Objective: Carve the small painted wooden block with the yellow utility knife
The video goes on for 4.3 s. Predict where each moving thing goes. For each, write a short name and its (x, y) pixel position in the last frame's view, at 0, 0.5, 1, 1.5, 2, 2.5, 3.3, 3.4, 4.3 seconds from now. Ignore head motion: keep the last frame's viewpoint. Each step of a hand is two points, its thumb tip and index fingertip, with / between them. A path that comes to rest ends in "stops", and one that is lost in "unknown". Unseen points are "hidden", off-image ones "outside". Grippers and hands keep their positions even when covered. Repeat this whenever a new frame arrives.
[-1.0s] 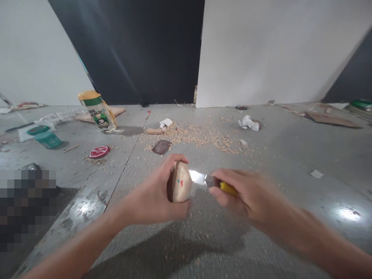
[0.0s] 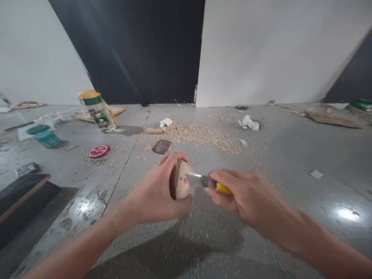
yellow utility knife: (217, 186) (217, 187) (213, 191) (222, 179) (211, 192) (232, 160) (208, 195) (209, 193) (210, 196)
left hand: (185, 199)/(188, 167) (189, 211)/(187, 163) (187, 204)/(187, 162) (187, 200)/(183, 152) (183, 195)/(182, 152) (184, 201)/(183, 156) (178, 196)/(184, 156) (179, 194)/(184, 156) (177, 199)/(184, 162)
right hand: (209, 185)/(220, 189) (205, 193)/(218, 201) (202, 197)/(213, 199) (213, 182)/(225, 188) (201, 196)/(212, 200) (221, 163)/(232, 170) (198, 199)/(210, 201) (199, 197)/(210, 198) (199, 201)/(209, 202)

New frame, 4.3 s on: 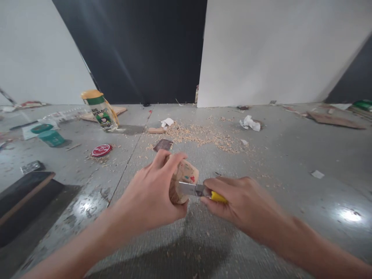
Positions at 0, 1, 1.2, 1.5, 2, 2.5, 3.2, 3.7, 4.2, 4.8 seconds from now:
yellow utility knife: (212, 195) (217, 186) (233, 165) (213, 198) (236, 160) (212, 196) (218, 191) (211, 203) (215, 190) (212, 197)
left hand: (180, 197)/(186, 161) (183, 204)/(186, 164) (185, 205)/(185, 162) (187, 202)/(187, 162) (186, 201)/(182, 160) (184, 200)/(184, 161) (183, 198)/(182, 161) (183, 206)/(187, 165) (187, 198)/(187, 162) (186, 202)/(186, 165)
right hand: (201, 199)/(210, 200) (211, 186)/(218, 189) (220, 170)/(231, 176) (203, 202)/(216, 206) (223, 164)/(234, 172) (201, 199)/(213, 202) (206, 196)/(217, 202) (201, 207)/(214, 211) (210, 189)/(216, 189) (201, 201)/(213, 205)

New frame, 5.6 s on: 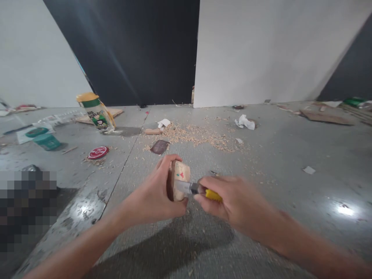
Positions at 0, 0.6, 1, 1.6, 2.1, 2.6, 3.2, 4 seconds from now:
small painted wooden block: (180, 178) (176, 180) (180, 177) (173, 173) (181, 180) (177, 182) (177, 186) (177, 186)
yellow utility knife: (206, 192) (224, 160) (204, 192) (221, 165) (202, 196) (211, 182) (226, 159) (209, 182)
left hand: (182, 201)/(183, 167) (178, 201)/(177, 165) (180, 199)/(180, 166) (176, 192)/(175, 163) (183, 205)/(188, 172) (182, 204)/(184, 171) (180, 208)/(183, 174) (179, 209)/(183, 175)
right hand: (197, 195)/(210, 200) (210, 168)/(219, 174) (194, 196)/(209, 202) (213, 166)/(224, 174) (191, 202)/(206, 204) (202, 184)/(216, 190) (214, 166)/(222, 173) (206, 178)/(211, 181)

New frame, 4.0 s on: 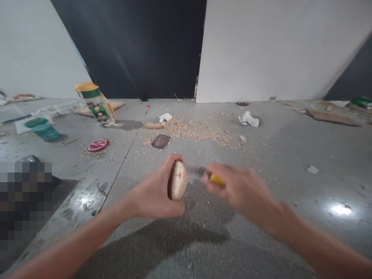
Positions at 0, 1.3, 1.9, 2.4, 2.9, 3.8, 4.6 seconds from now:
small painted wooden block: (178, 181) (172, 169) (177, 171) (176, 167) (173, 165) (174, 161) (177, 159)
yellow utility knife: (212, 177) (210, 165) (213, 175) (223, 190) (242, 220) (215, 180) (215, 177)
left hand: (180, 203)/(185, 170) (175, 178)/(184, 157) (181, 177)/(183, 173) (180, 173)/(178, 169) (175, 170)/(175, 168) (176, 168)/(173, 156) (179, 166)/(175, 156)
right hand: (209, 173)/(213, 177) (205, 169)/(216, 180) (198, 170)/(196, 171) unknown

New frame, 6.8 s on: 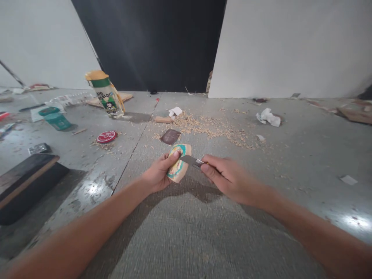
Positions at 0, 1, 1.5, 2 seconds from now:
right hand: (199, 167)/(210, 178) (197, 174)/(206, 183) (201, 166)/(212, 177) (199, 167)/(208, 176)

